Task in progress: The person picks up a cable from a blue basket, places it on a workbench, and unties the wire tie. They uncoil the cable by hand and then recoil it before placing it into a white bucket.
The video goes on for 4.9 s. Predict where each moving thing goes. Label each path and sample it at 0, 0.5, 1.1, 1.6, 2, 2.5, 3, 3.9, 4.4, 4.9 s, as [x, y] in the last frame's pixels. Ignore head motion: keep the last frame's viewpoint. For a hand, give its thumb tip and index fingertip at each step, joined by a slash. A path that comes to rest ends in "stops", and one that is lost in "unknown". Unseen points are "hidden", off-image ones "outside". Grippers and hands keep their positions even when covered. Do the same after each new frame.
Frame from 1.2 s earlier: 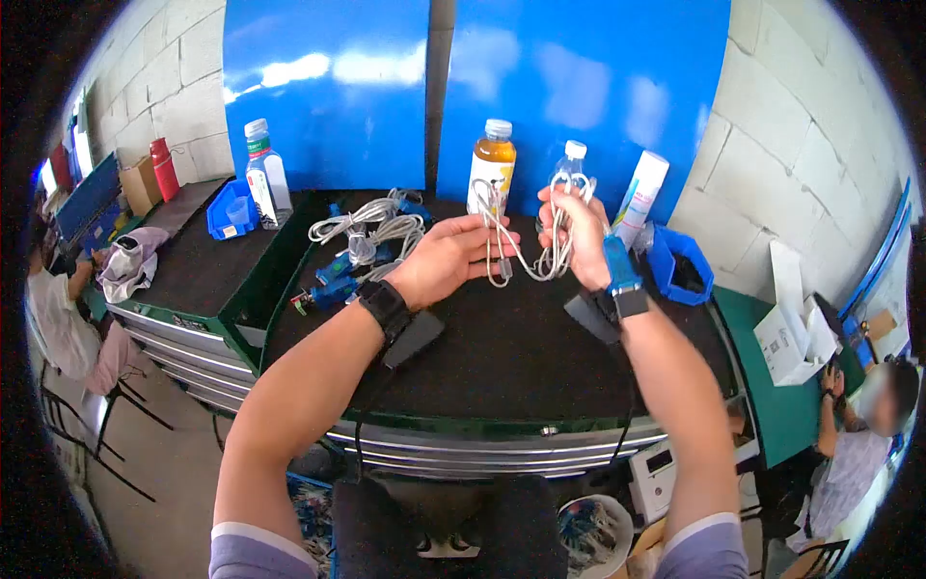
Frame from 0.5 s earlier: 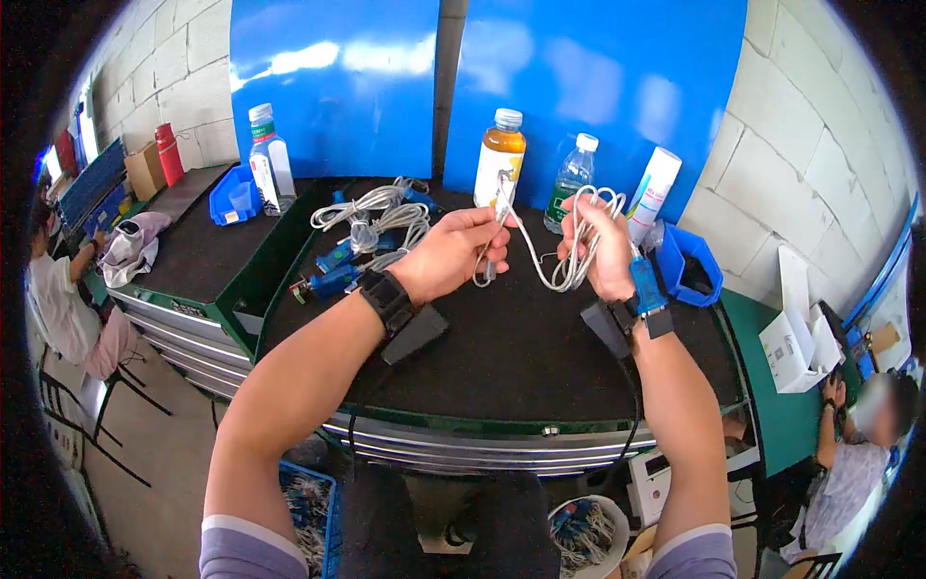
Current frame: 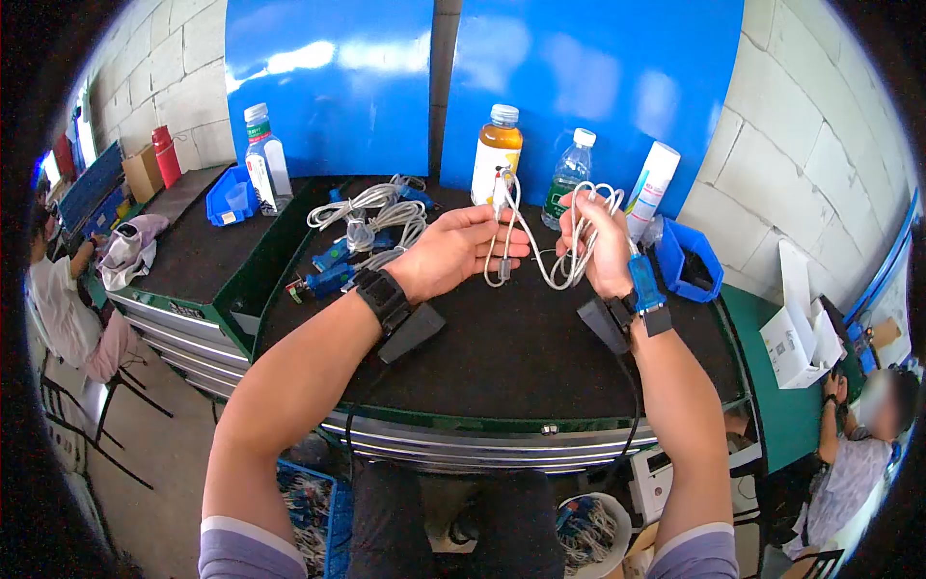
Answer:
grey cable with blue connector: [561, 255] [554, 258] [542, 252] [539, 253] [536, 241] [530, 231] [529, 234] [513, 248] [492, 216] [478, 219]
left hand: [498, 220]/[518, 219] [481, 212]/[497, 209] [483, 197]/[512, 215] [512, 212]/[527, 234] [478, 196]/[486, 209] [505, 214]/[521, 224] [486, 197]/[487, 217] [517, 233]/[521, 239] [517, 227]/[516, 236] [498, 210]/[496, 225]
right hand: [582, 194]/[565, 203] [579, 195]/[561, 204] [555, 202]/[549, 220] [529, 221]/[530, 233] [585, 187]/[566, 202] [554, 203]/[530, 224] [578, 188]/[551, 207] [517, 234]/[520, 242] [542, 214]/[527, 236] [583, 187]/[536, 217]

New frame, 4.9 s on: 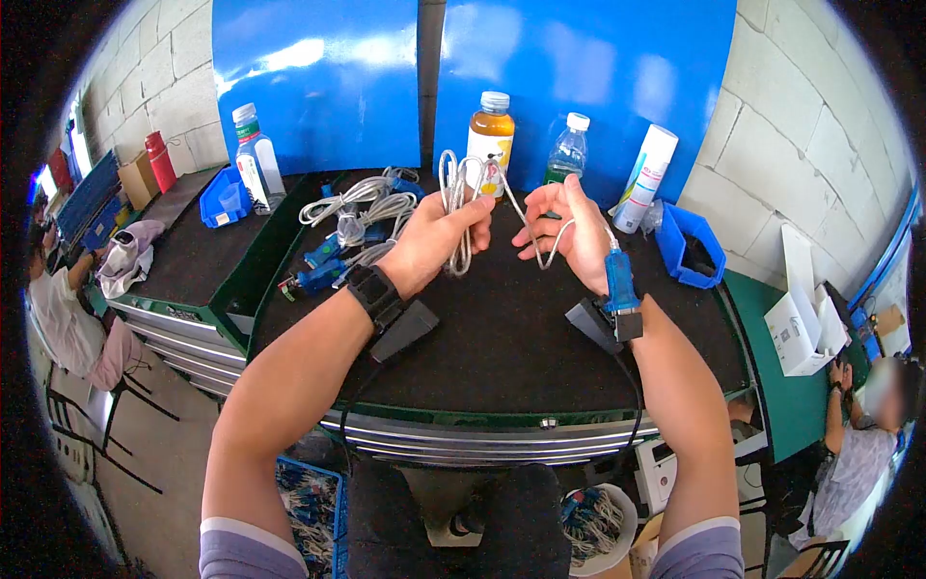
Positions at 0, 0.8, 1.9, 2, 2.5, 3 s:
grey cable with blue connector: [469, 208] [505, 242] [485, 219] [489, 221] [488, 250] [484, 251]
left hand: [489, 198]/[488, 214] [528, 250]/[538, 248] [491, 236]/[477, 251] [485, 247]/[471, 242] [492, 270]/[498, 242] [491, 266]/[496, 237]
right hand: [576, 172]/[529, 204] [535, 195]/[492, 206] [561, 186]/[558, 176] [562, 183]/[561, 185] [546, 219]/[527, 213] [546, 261]/[535, 226]

